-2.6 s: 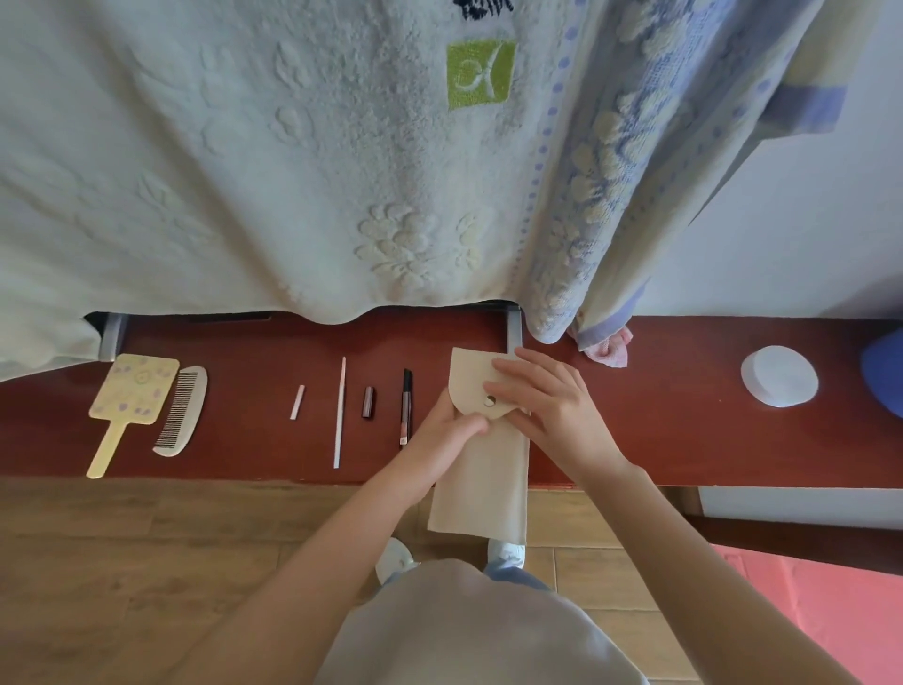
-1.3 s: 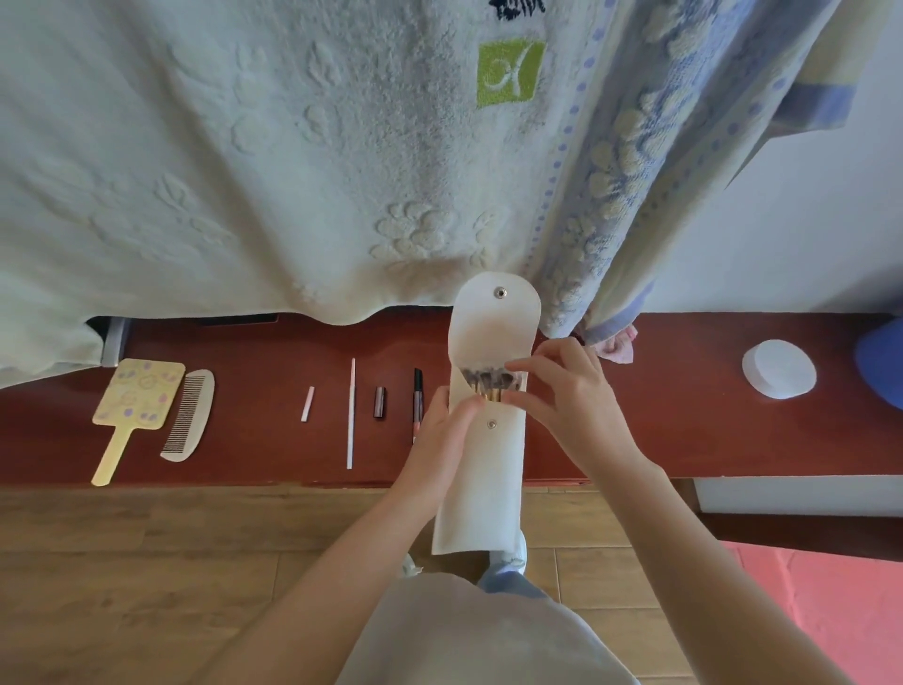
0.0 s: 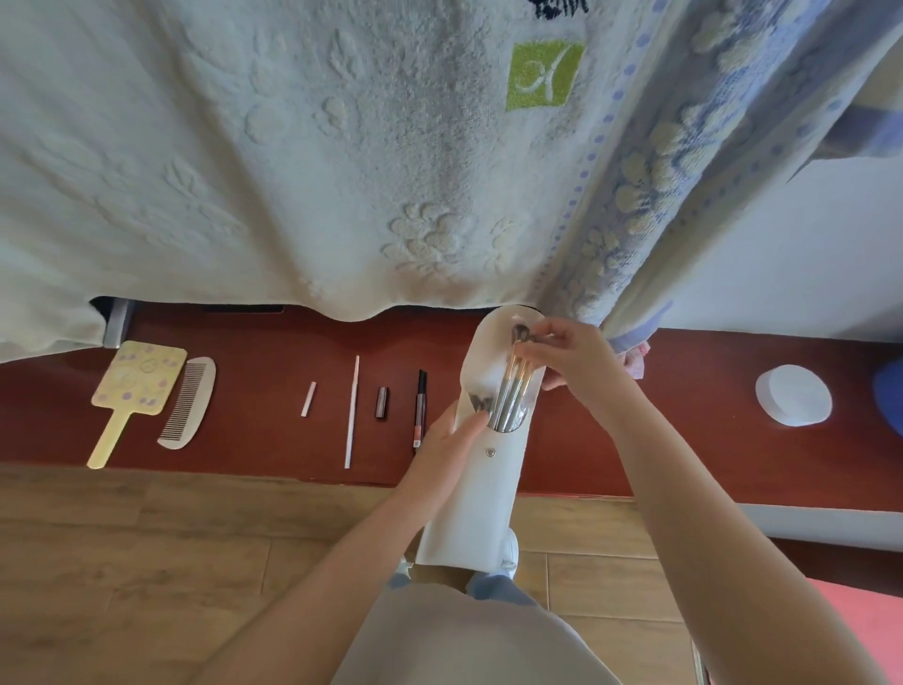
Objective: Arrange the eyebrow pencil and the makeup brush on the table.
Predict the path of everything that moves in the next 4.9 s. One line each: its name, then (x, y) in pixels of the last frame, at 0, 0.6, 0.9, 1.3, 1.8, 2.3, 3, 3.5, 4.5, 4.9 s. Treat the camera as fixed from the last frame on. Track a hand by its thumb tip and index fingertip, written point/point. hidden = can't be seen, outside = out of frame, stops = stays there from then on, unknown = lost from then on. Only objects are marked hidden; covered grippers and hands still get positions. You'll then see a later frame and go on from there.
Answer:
cream brush pouch with snap flap: (481, 466) (454, 481) (432, 490) (408, 485) (444, 477) (482, 470) (537, 458) (551, 471) (552, 467) (549, 474)
makeup brushes in clear sleeves: (514, 387) (475, 348) (501, 346) (473, 407) (491, 390) (485, 388) (476, 385) stops
left hand: (496, 405)/(506, 396) (453, 415)/(463, 404) (426, 421)/(432, 416) (399, 420)/(405, 417) (437, 411)/(451, 412) (472, 418)/(490, 422) (546, 407)/(539, 387) (541, 391)/(551, 404) (547, 396)/(556, 395) (552, 405)/(556, 401)
right hand: (514, 349)/(519, 347) (469, 300)/(471, 293) (499, 293)/(507, 292) (461, 359)/(477, 356) (497, 339)/(501, 322) (522, 363)/(507, 346) (535, 412)/(556, 369) (556, 413)/(573, 383) (558, 416)/(564, 437) (551, 423)/(556, 438)

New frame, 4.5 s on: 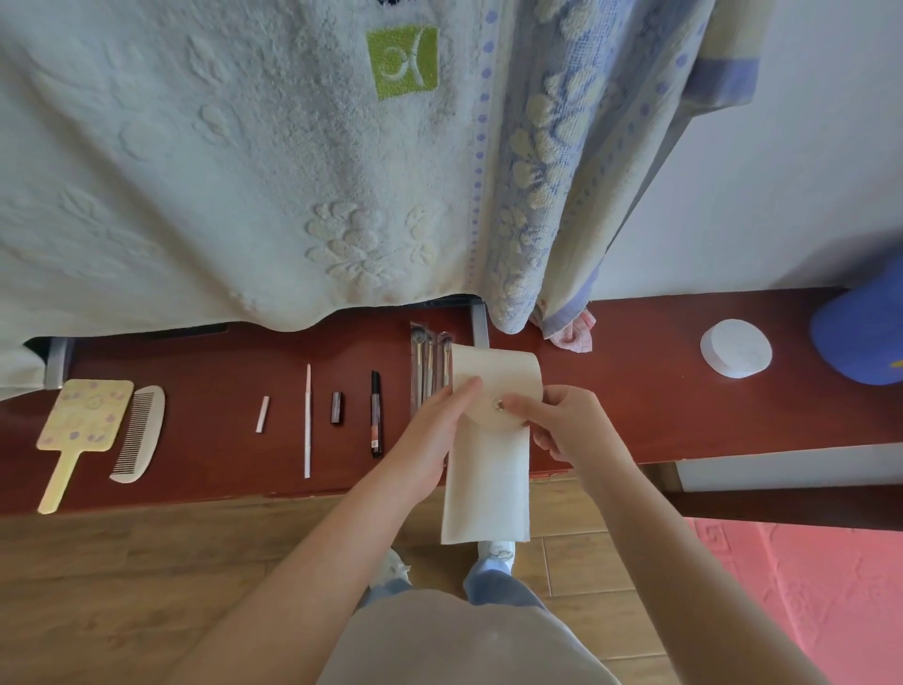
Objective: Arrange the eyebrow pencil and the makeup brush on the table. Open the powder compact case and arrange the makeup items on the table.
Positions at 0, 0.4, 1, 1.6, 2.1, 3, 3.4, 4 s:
cream brush pouch with snap flap: (491, 446) (490, 453) (485, 453) (481, 462) (480, 457) (506, 432) (508, 413) (498, 412)
left hand: (486, 379)/(497, 377) (492, 386)/(498, 383) (492, 391)/(495, 382) (496, 411)/(491, 395) (494, 408)/(486, 392) (503, 398)/(494, 378) (493, 386)/(481, 363) (628, 389)/(593, 340)
right hand: (500, 397)/(512, 416) (495, 404)/(505, 419) (489, 403)/(507, 425) (488, 414)/(497, 426) (485, 415)/(499, 413) (515, 396)/(517, 397) (518, 376)/(534, 381) (638, 395)/(672, 356)

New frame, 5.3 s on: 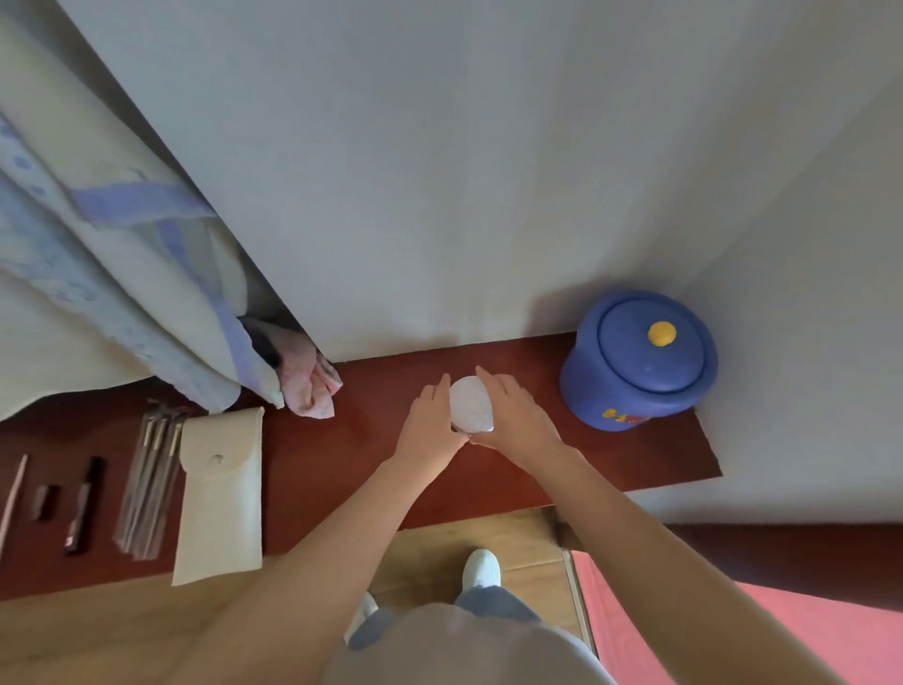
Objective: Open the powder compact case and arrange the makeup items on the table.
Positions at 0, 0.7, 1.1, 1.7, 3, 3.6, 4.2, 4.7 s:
round white powder compact: (471, 405) (440, 409) (409, 394) (373, 413) (378, 405) (373, 418) (365, 419) (366, 411)
left hand: (470, 431)/(445, 371) (406, 386)/(456, 393) (371, 350)/(450, 383) (382, 368)/(438, 417) (364, 402)/(391, 356) (360, 426)/(386, 368) (356, 427)/(377, 369) (364, 412)/(383, 359)
right hand: (468, 438)/(481, 366) (422, 441)/(451, 366) (422, 424)/(391, 355) (387, 432)/(353, 376) (379, 429)/(360, 340) (372, 447)/(342, 357) (366, 449)/(329, 368) (371, 433)/(329, 369)

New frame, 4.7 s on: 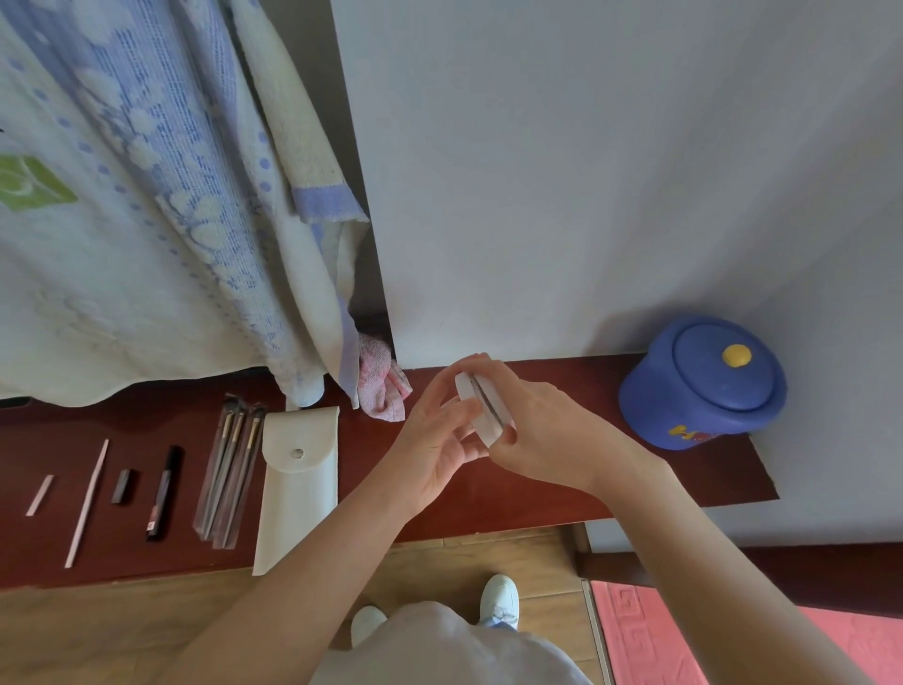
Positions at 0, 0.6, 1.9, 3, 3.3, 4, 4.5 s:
round white powder compact: (484, 407) (484, 415) (463, 429) (277, 516) (130, 542) outside outside
left hand: (497, 404)/(492, 361) (454, 422)/(493, 372) (481, 441)/(451, 382) (183, 498)/(226, 482) outside/(56, 521) outside outside
right hand: (487, 428)/(454, 366) (552, 323)/(528, 312) (484, 430)/(470, 412) (323, 497)/(295, 485) (197, 516)/(160, 501) outside (6, 501)/(17, 482)

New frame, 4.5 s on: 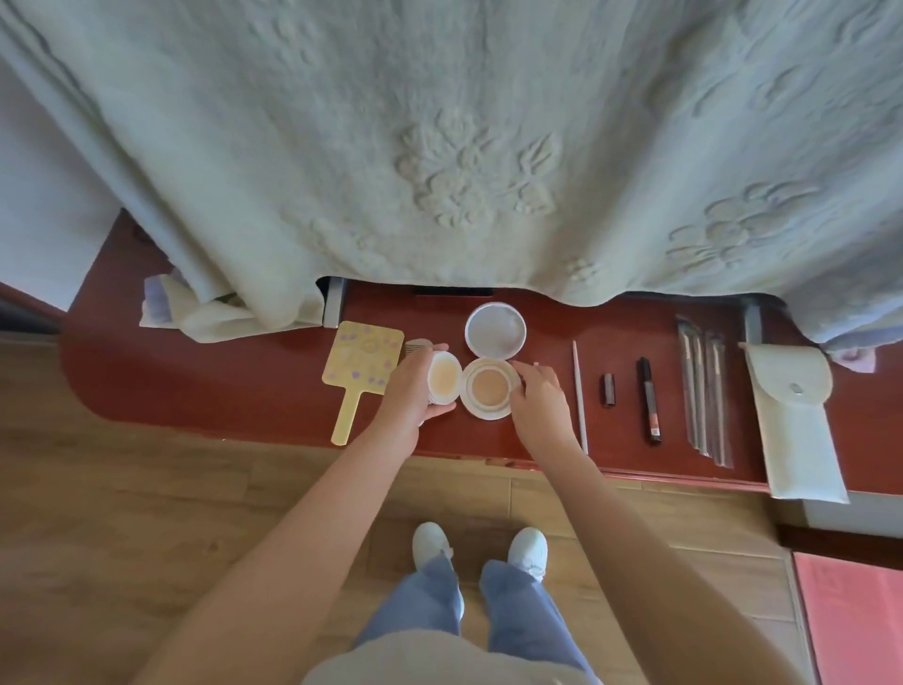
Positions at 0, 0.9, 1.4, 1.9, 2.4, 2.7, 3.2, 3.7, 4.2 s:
thin pale pink eyebrow pencil: (580, 395) (580, 395) (579, 394) (579, 397) (578, 396) (581, 394) (588, 392) (629, 399) (629, 399)
short dark cosmetic cap: (608, 388) (608, 388) (608, 388) (608, 388) (608, 388) (608, 388) (608, 388) (613, 389) (587, 388)
black makeup pen with pink label: (649, 401) (649, 401) (649, 401) (649, 401) (649, 401) (649, 401) (649, 401) (654, 395) (618, 395)
left hand: (437, 356)/(451, 349) (439, 348)/(458, 346) (428, 331)/(434, 324) (551, 391)/(544, 360) (534, 383)/(532, 372) (544, 371)/(535, 369) (544, 375)/(537, 382) (627, 409)/(615, 364) (584, 401)/(576, 366)
right hand: (523, 384)/(507, 368) (503, 396)/(521, 354) (584, 379)/(577, 356) (571, 402)/(580, 387) (566, 403)/(572, 383) (567, 403)/(572, 381) (565, 403)/(571, 380) (656, 389)/(664, 371) (610, 391)/(614, 367)

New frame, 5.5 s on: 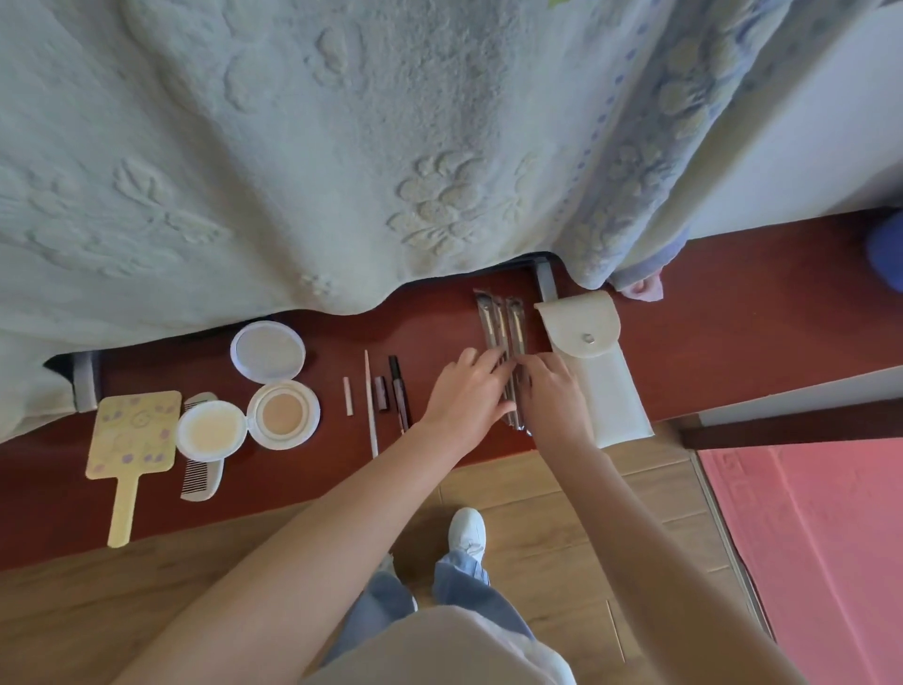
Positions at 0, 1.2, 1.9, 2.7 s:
cream brush pouch with snap flap: (598, 367) (598, 367) (555, 375) (540, 380)
makeup brushes in clear sleeves: (506, 359) (452, 378) stops
left hand: (513, 398)/(513, 349) (481, 412)/(482, 384) (559, 432)/(551, 378) (447, 416)/(437, 376)
right hand: (528, 383)/(522, 353) (515, 376)/(510, 354) (561, 391)/(576, 350) (448, 386)/(450, 359)

